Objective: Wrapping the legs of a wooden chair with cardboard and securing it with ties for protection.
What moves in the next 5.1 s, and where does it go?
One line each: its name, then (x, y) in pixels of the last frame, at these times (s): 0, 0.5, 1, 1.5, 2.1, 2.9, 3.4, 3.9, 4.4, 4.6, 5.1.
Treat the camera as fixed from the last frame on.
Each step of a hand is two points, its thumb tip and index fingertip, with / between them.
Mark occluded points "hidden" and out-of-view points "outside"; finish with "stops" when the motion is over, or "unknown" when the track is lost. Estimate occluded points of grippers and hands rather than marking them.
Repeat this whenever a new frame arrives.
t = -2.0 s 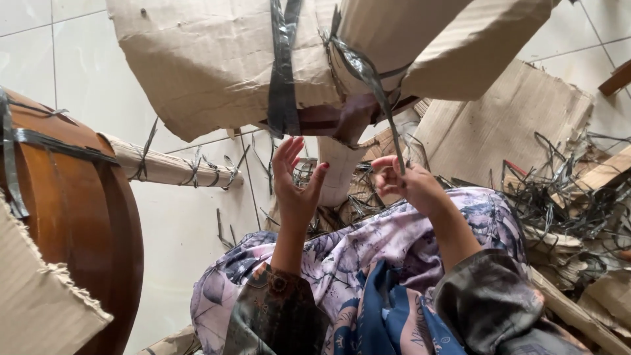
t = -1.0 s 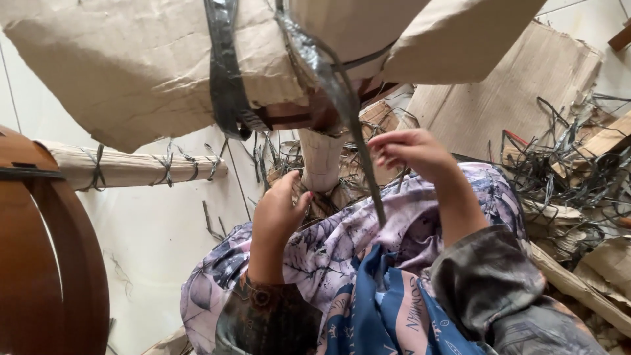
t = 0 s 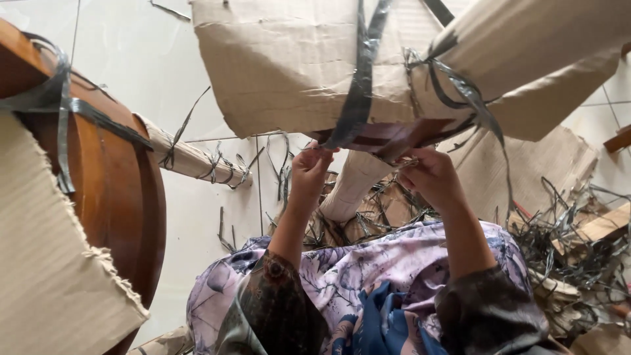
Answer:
black plastic tie: (396, 161) (383, 182) (394, 172) (391, 185) (395, 184) (395, 183) (396, 183) (395, 183) (388, 182) (391, 182) (383, 172)
left hand: (332, 150)/(332, 147) (377, 191)/(380, 189) (393, 177)/(395, 169) (391, 180)/(402, 178) (390, 186)/(402, 187) (386, 189)/(400, 190) (386, 191)/(399, 193) (387, 198)/(399, 201) (384, 200)/(397, 201) (386, 199)/(398, 200) (360, 169)/(363, 168)
right hand: (406, 170)/(395, 161) (393, 173)/(405, 174) (412, 183)/(401, 180) (407, 198)/(397, 183) (424, 208)/(421, 198) (479, 165)/(483, 160) (400, 182)/(394, 179) (392, 176)/(392, 170) (395, 194)/(393, 189) (402, 175)/(393, 187) (433, 187)/(406, 193)

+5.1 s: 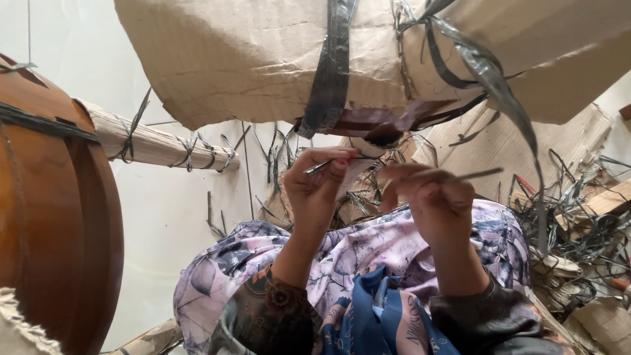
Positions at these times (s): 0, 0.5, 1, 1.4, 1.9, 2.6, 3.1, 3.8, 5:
black plastic tie: (373, 160) (381, 148) (358, 152) (356, 148) (353, 144) (359, 157) (359, 166) (350, 149) (353, 160)
left hand: (347, 157)/(350, 155) (345, 151)/(347, 151) (334, 141)/(338, 140) (333, 138)/(336, 138) (346, 148)/(347, 141) (354, 153)/(348, 142) (355, 159)/(365, 155) (348, 162)/(357, 158) (340, 160)/(318, 143)
right hand: (429, 177)/(399, 183) (415, 152)/(398, 157) (366, 176)/(358, 184) (361, 168)/(372, 183) (361, 147)/(385, 176) (367, 177)/(377, 195) (361, 187)/(362, 180) (354, 160)/(351, 163) (366, 162)/(362, 165)

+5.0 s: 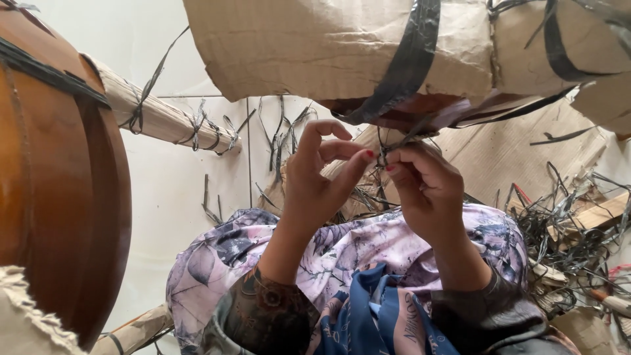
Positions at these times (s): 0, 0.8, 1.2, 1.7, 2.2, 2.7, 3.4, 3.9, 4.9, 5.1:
black plastic tie: (382, 158) (391, 145) stops
black plastic tie: hidden hidden (372, 213) (383, 212) (395, 212) (449, 184) (379, 152) (378, 176) (375, 175) (375, 172)
left hand: (371, 156)/(348, 137) (332, 185)/(322, 168) (356, 243)/(350, 225) (357, 288)/(358, 280) (364, 280)/(357, 262) (330, 205)/(328, 177) (352, 142)/(359, 126) (354, 186)/(348, 186) (369, 185)/(376, 186) (371, 189)/(377, 194)
right hand: (393, 160)/(388, 164) (418, 190)/(426, 167) (391, 206)/(393, 202) (378, 217)/(378, 207) (415, 186)/(406, 178) (442, 174)/(432, 154) (404, 146)/(403, 165) (404, 173)/(394, 170) (384, 177)/(377, 176) (378, 171)/(374, 168)

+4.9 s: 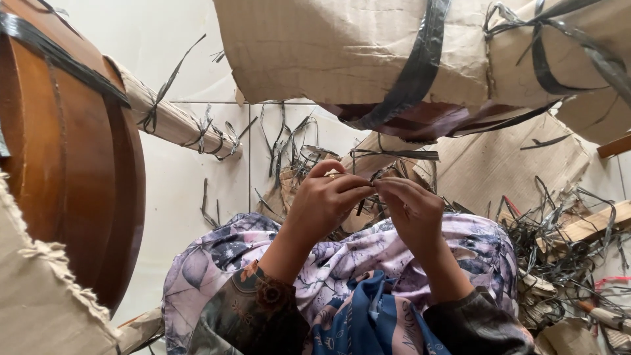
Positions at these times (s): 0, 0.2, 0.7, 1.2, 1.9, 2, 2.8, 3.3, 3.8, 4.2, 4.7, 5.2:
black plastic tie: (373, 183) (372, 180) (371, 182) (376, 182) (356, 181) (352, 178) (367, 176) (360, 172) (354, 175) (367, 178) (354, 172) (355, 166)
left hand: (367, 192)/(374, 194) (369, 197)/(374, 201) (368, 198)/(371, 206) (366, 202)/(372, 209) (333, 164)/(339, 159) (331, 157)/(340, 156) (348, 172)/(358, 176) (340, 152)/(348, 157) (348, 158)/(354, 160) (362, 180)/(367, 169) (355, 174)/(360, 173) (356, 165)/(355, 149)
right hand: (382, 186)/(374, 185) (375, 180)/(372, 176) (383, 188)/(378, 181) (385, 190)/(388, 177) (358, 210)/(356, 214) (352, 211)/(348, 217) (392, 181)/(387, 174) (369, 186)/(363, 178) (369, 184)/(365, 179) (364, 192)/(363, 187) (363, 179)/(352, 172) (363, 168)/(361, 170)

